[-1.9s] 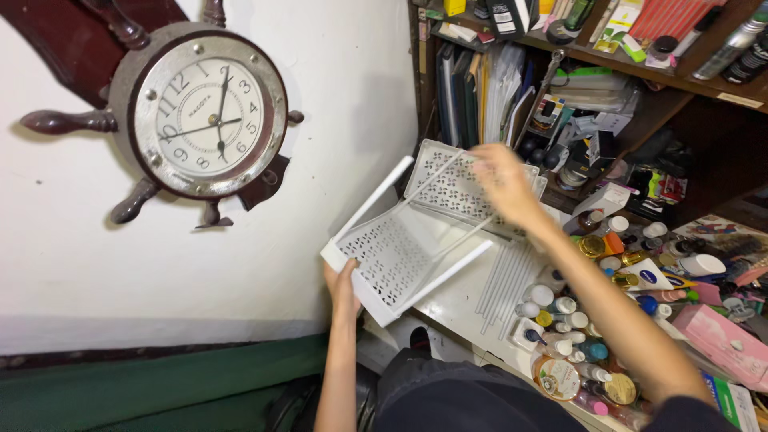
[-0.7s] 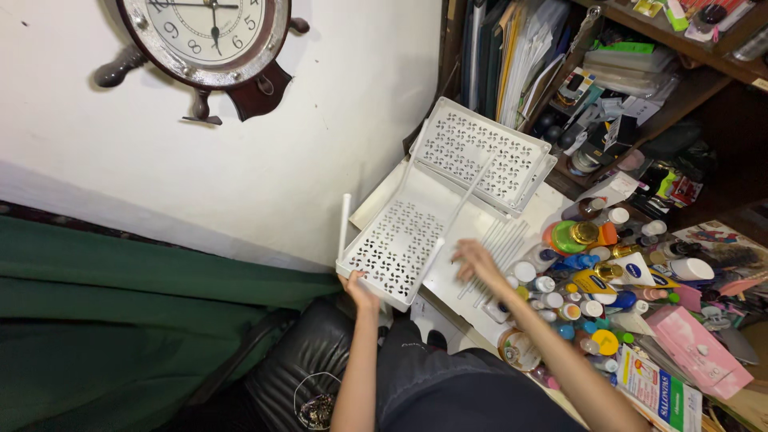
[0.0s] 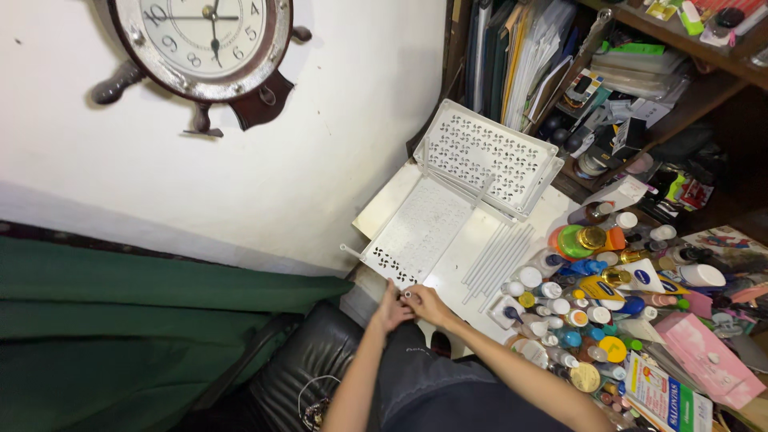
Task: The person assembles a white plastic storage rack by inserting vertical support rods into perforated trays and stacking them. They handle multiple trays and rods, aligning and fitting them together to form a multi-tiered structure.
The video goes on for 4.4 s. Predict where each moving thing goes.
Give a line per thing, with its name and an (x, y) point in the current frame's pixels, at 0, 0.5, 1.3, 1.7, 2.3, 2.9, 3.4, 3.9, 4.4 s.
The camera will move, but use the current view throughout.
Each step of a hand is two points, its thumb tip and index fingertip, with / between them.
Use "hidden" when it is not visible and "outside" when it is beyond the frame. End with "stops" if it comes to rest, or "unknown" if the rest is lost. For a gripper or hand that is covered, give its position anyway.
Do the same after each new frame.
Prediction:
white perforated tray with four rods attached: (415, 234) (416, 230) (413, 276) stops
white perforated tray: (486, 157) (486, 157) (493, 138) (531, 144) (653, 200) (565, 223) (487, 227) (437, 199) (413, 190)
left hand: (389, 279)/(399, 286) (388, 275)/(389, 279) (409, 207)/(410, 203) (431, 192)/(434, 186) (458, 198)/(460, 190) (464, 207)/(447, 170) (384, 245)/(380, 228) (361, 219)/(345, 200) (322, 223)/(304, 203)
right hand: (405, 298)/(404, 295) (516, 218)/(523, 207) (541, 175)/(547, 176) (580, 186)/(583, 189) (707, 255)/(712, 262) (652, 285)/(651, 275) (439, 246)/(429, 234) (437, 256)/(425, 240) (568, 137)/(578, 120)

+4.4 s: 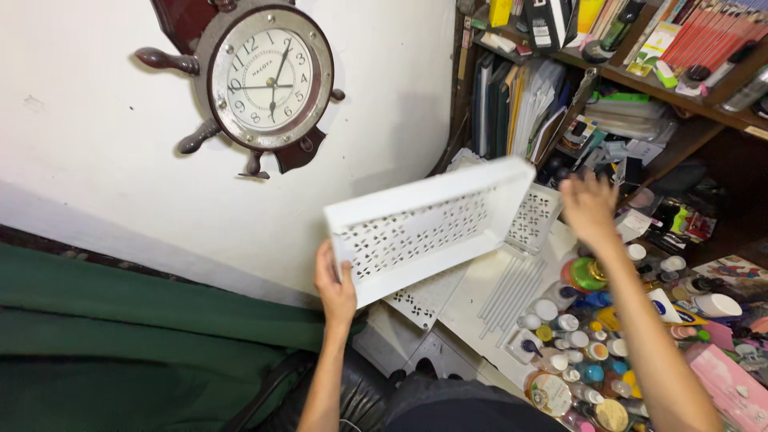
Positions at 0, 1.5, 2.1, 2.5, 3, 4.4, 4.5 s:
white perforated tray: (426, 230) (475, 237) (436, 239) (439, 219) (473, 223) (433, 223) (432, 223)
left hand: (345, 258)/(330, 240) (389, 226)/(392, 220) (360, 249)/(365, 238) (401, 270)/(381, 239) (416, 299)/(381, 253) (366, 284)/(352, 263) (363, 282)/(350, 260)
right hand: (565, 185)/(573, 171) (560, 217)/(574, 209) (525, 218)/(522, 210) (572, 191)/(526, 209) (531, 215)/(527, 208) (422, 352)/(399, 322) (438, 280)/(439, 257)

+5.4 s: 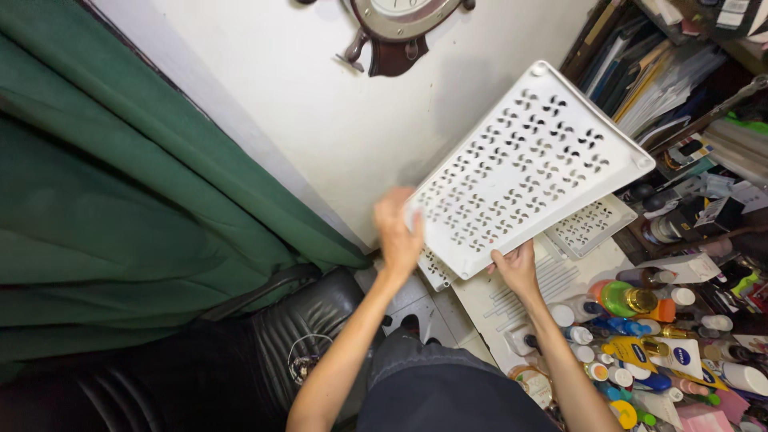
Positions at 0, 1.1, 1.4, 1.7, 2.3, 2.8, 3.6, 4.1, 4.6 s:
white perforated tray: (518, 172) (545, 170) (490, 196) (495, 200) (494, 201) stops
left hand: (420, 211)/(412, 190) (367, 249)/(364, 237) (396, 232)/(395, 212) (395, 229)/(404, 215) (389, 208)/(404, 213) (407, 208)/(413, 213) (442, 290)/(441, 274) (446, 284)/(445, 275) (434, 276)/(446, 273)
right hand: (495, 248)/(513, 225) (514, 245)/(527, 223) (487, 252)/(490, 239) (494, 247)/(495, 239) (491, 249)/(493, 244) (489, 251)/(492, 244) (483, 253)/(490, 247) stops

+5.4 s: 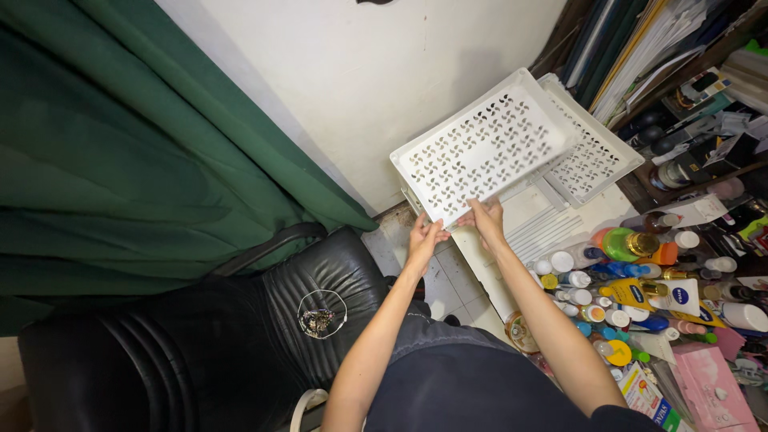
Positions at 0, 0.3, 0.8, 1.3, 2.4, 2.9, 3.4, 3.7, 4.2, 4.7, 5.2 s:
white perforated tray with four rods attached: (413, 202) (413, 202) hidden hidden hidden hidden (457, 178) (463, 173) (425, 139) (439, 125) (455, 123)
white perforated tray: (482, 150) (482, 155) (486, 159) (483, 159) (471, 171) (471, 159) (488, 153) (505, 134) (536, 143) (548, 176) (556, 191)
left hand: (441, 222)/(431, 212) (398, 190)/(398, 191) (390, 157)/(402, 157) (394, 155)/(399, 150) (423, 169)/(423, 161) (439, 171)/(430, 167) (410, 159)/(384, 149) (413, 138)/(416, 138) (471, 131)/(476, 129) (511, 170)/(516, 166) (511, 202)/(518, 196)
right hand: (471, 200)/(479, 196) (472, 203)/(481, 202) (474, 206)/(481, 204) (469, 205)/(477, 205) (502, 207)/(499, 197) (543, 221)/(528, 229) (538, 209)/(545, 203) (570, 185)/(561, 185) (575, 200)/(570, 206) (575, 212)/(560, 208) (558, 216)/(550, 211)

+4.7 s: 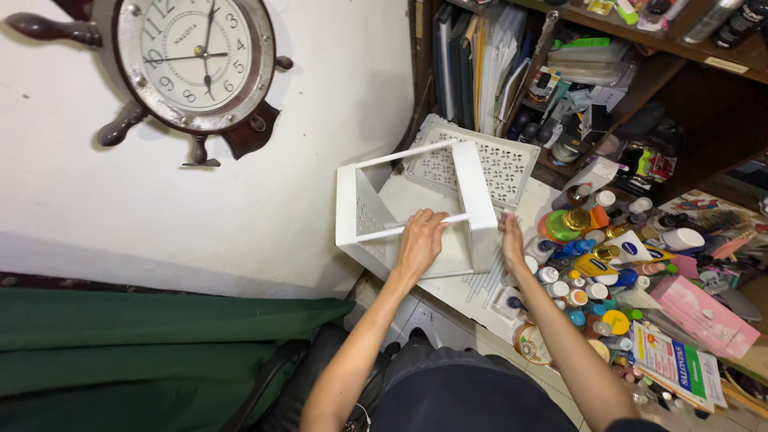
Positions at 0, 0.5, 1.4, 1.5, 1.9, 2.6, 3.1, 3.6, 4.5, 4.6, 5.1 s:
white perforated tray: (475, 202) (488, 215) (484, 214) (482, 217) (485, 215) (486, 213) (483, 211) (480, 215) (485, 211) (486, 208) (480, 200)
left hand: (445, 223)/(447, 217) (459, 247)/(462, 239) (465, 253)/(465, 248) (462, 228)/(459, 219) (463, 168)/(468, 159) (464, 165)/(470, 147) (354, 162)/(369, 165) (356, 163)/(373, 166) (380, 231)/(357, 190) (381, 232)/(358, 191) (377, 233)/(350, 193)
right hand: (512, 215)/(500, 214) (502, 231)/(493, 230) (489, 234)/(489, 224) (491, 220)/(502, 205) (470, 181)/(486, 159) (470, 180)/(480, 161) (492, 160)/(476, 158) (489, 168)/(475, 170) (543, 183)/(526, 177) (554, 198)/(535, 191) (487, 221)/(484, 209)

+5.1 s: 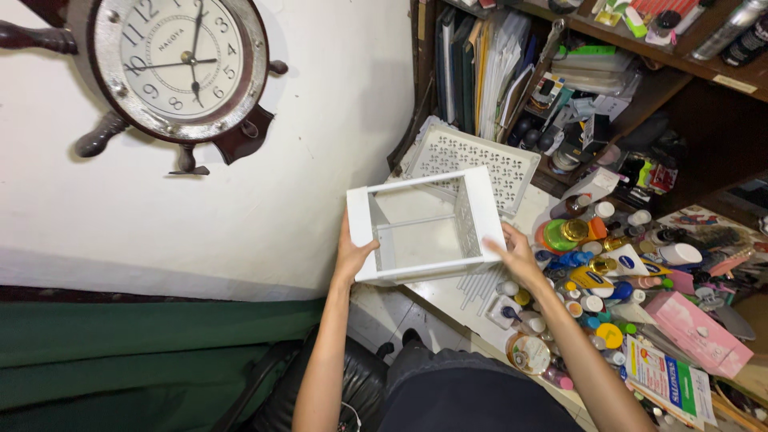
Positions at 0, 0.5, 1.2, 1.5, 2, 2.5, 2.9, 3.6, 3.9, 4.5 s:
white perforated tray with four rods attached: (366, 235) (355, 252) (363, 297) (387, 259) (374, 237) (368, 235) (388, 243) (384, 247) (382, 245) (364, 260)
white perforated tray: (481, 216) (459, 207) (470, 242) (463, 204) (517, 221) (487, 213) (501, 226) (501, 229) (499, 229) (478, 227)
left hand: (376, 244)/(350, 203) (358, 260)/(332, 226) (308, 314)/(324, 284) (372, 286)/(365, 270) (397, 283)/(373, 272) (397, 283)/(372, 279) (362, 268)/(370, 260) (390, 243)/(361, 207) (390, 241)/(361, 204) (367, 256)/(337, 226)
right hand: (488, 237)/(484, 224) (485, 198)/(469, 201) (474, 282)/(464, 260) (516, 311)/(493, 298) (495, 231)/(517, 193) (478, 241)/(482, 231) (491, 266)/(497, 258) (527, 231)/(519, 211) (546, 189)/(525, 182) (478, 252)/(478, 224)

